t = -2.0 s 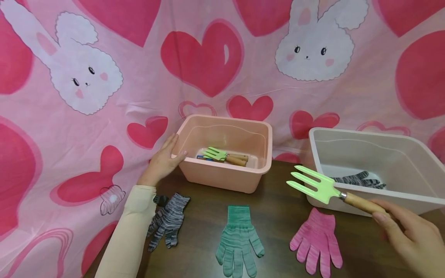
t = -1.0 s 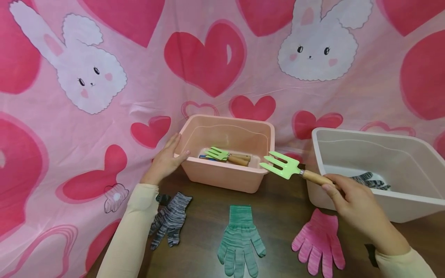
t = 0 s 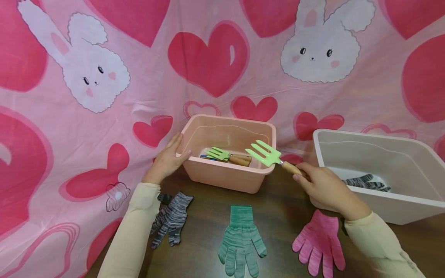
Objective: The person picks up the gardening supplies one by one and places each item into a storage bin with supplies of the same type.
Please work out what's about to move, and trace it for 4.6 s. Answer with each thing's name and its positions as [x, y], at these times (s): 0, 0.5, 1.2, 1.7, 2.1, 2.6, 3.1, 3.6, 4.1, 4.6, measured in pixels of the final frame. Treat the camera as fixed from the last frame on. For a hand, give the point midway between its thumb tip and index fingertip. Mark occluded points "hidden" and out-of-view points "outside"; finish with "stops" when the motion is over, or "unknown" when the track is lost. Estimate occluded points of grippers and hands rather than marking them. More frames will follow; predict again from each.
green garden fork with wooden handle: [277, 160] [269, 155] [248, 139] [236, 130] [230, 134] [232, 136] [230, 145] [228, 153] stops
right hand: [296, 177] [288, 168] [268, 144] [253, 137] [247, 138] [248, 139] unknown

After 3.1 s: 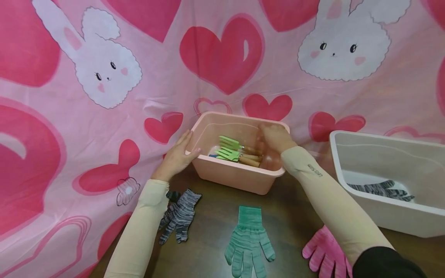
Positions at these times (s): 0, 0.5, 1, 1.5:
green garden fork with wooden handle: [241, 144] [239, 153] stops

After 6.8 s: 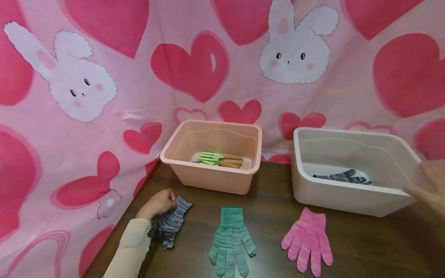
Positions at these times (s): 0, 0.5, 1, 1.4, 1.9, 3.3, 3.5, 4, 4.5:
gray striped glove: [171, 221] [172, 216] [189, 208] [205, 199] [235, 188] [312, 175] [315, 169] [322, 152] [320, 150]
left hand: [172, 206] [172, 203] [188, 195] [201, 187] [230, 174] [309, 157] [311, 152] [317, 134] [316, 134]

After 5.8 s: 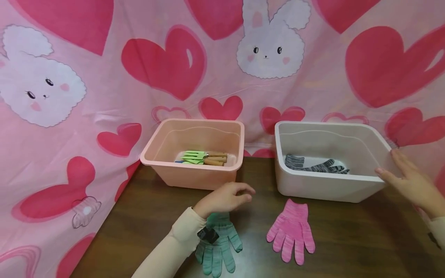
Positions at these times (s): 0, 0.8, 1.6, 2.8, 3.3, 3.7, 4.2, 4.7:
green glove: [221, 241] [218, 238] [218, 233] [245, 218] [263, 206] [277, 194] [291, 171] [296, 162]
left hand: [253, 199] [212, 224] [221, 219] [246, 205] [263, 193] [279, 180] [288, 159] [291, 147]

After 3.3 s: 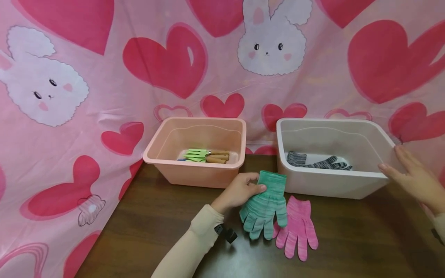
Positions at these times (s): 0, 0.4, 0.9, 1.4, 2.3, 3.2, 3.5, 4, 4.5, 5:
green glove: [266, 203] [279, 190] [293, 168] [298, 159] [303, 143] [298, 159] stops
pink glove: [296, 225] [296, 225] [296, 225] [296, 225] [296, 225] [296, 225] [296, 225] [296, 225] [296, 225] [303, 231]
left hand: [265, 190] [281, 177] [290, 156] [293, 144] [299, 128] [288, 116] [289, 130] [284, 165] [290, 211] [301, 223]

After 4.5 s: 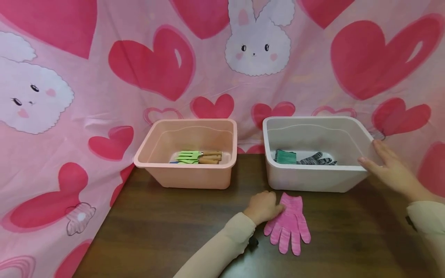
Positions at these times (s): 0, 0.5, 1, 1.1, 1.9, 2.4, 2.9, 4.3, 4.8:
pink glove: [289, 220] [295, 227] [288, 223] [289, 222] [293, 204] [297, 183] [292, 168] [291, 133] [294, 156]
left hand: [282, 208] [293, 219] [293, 215] [292, 214] [295, 197] [296, 177] [291, 157] [285, 119] [275, 117]

